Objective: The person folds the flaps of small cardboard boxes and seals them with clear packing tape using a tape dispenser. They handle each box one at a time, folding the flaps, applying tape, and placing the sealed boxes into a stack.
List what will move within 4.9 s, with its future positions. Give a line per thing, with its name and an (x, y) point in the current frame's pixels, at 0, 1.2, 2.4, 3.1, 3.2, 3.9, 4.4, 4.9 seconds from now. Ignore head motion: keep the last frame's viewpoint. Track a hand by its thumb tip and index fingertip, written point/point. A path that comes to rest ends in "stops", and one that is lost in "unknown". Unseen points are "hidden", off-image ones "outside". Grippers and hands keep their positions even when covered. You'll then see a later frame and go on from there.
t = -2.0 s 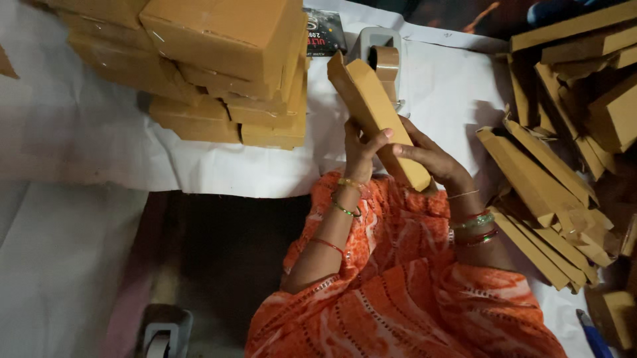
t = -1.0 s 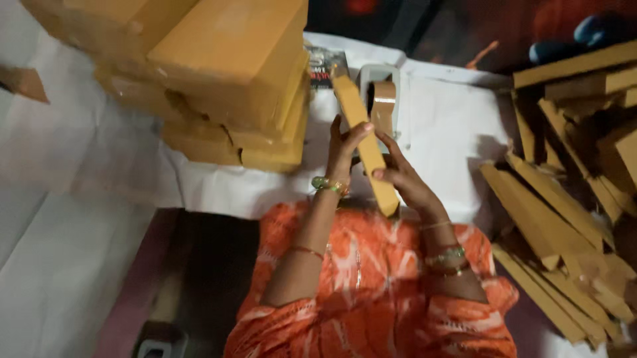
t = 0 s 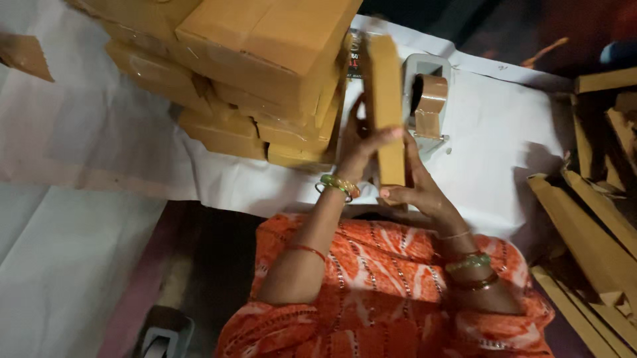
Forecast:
small brown cardboard box: (385, 111) (418, 128) (408, 144) (414, 141) (416, 142) (412, 155) stops
left hand: (401, 138)/(374, 91) (417, 141)/(361, 79) (393, 136)/(390, 120) (401, 132)/(388, 99) (402, 132)/(394, 105) (400, 141)/(390, 131) (407, 148)/(399, 133) (416, 147)/(385, 114)
right hand: (385, 189)/(400, 131) (422, 160)/(443, 121) (432, 145)/(476, 109) (439, 150)/(452, 120) (442, 149)/(447, 123) (456, 156)/(460, 130) (455, 155)/(457, 143) (441, 154)/(458, 133)

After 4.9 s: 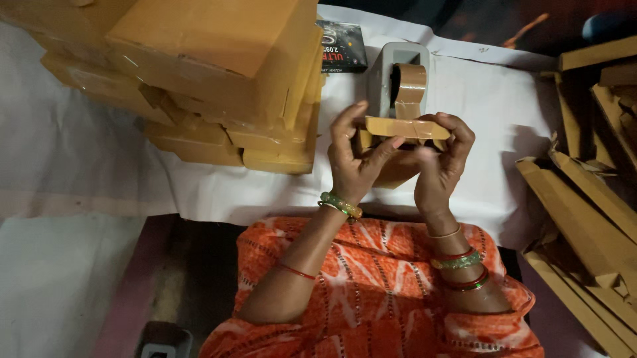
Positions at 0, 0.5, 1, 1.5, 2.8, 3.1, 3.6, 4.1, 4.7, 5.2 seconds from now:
small brown cardboard box: (398, 151) (398, 156) (396, 154) (393, 151) (415, 157) (425, 173) (401, 142) (404, 143) (405, 153) (402, 163)
left hand: (398, 141)/(362, 108) (390, 141)/(394, 126) (389, 138)/(394, 126) (394, 149)/(388, 129) (353, 117)/(357, 133) (357, 141)/(359, 161) (365, 120)/(362, 98) (399, 136)/(372, 103) (393, 136)/(386, 124) (402, 149)/(389, 123)
right hand: (425, 145)/(442, 121) (430, 145)/(433, 129) (426, 136)/(430, 124) (405, 150)/(422, 132) (495, 179)/(444, 118) (423, 166)/(441, 130) (411, 142)/(431, 114) (404, 147)/(458, 96) (449, 134)/(444, 111) (426, 146)/(447, 116)

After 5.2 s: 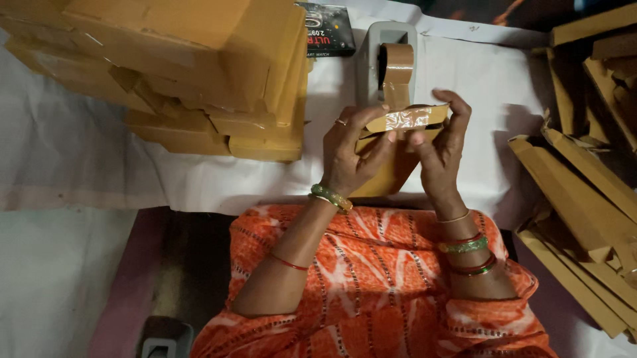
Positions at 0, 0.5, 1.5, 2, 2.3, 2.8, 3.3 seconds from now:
left hand: (393, 134)/(378, 107) (388, 127)/(384, 114) (372, 125)/(382, 116) (394, 144)/(379, 121) (399, 136)/(378, 128) (395, 132)/(374, 107) (396, 134)/(374, 98)
right hand: (418, 131)/(439, 98) (419, 125)/(424, 115) (419, 130)/(419, 121) (403, 147)/(414, 125) (407, 148)/(416, 132) (402, 147)/(435, 99) (395, 142)/(430, 98)

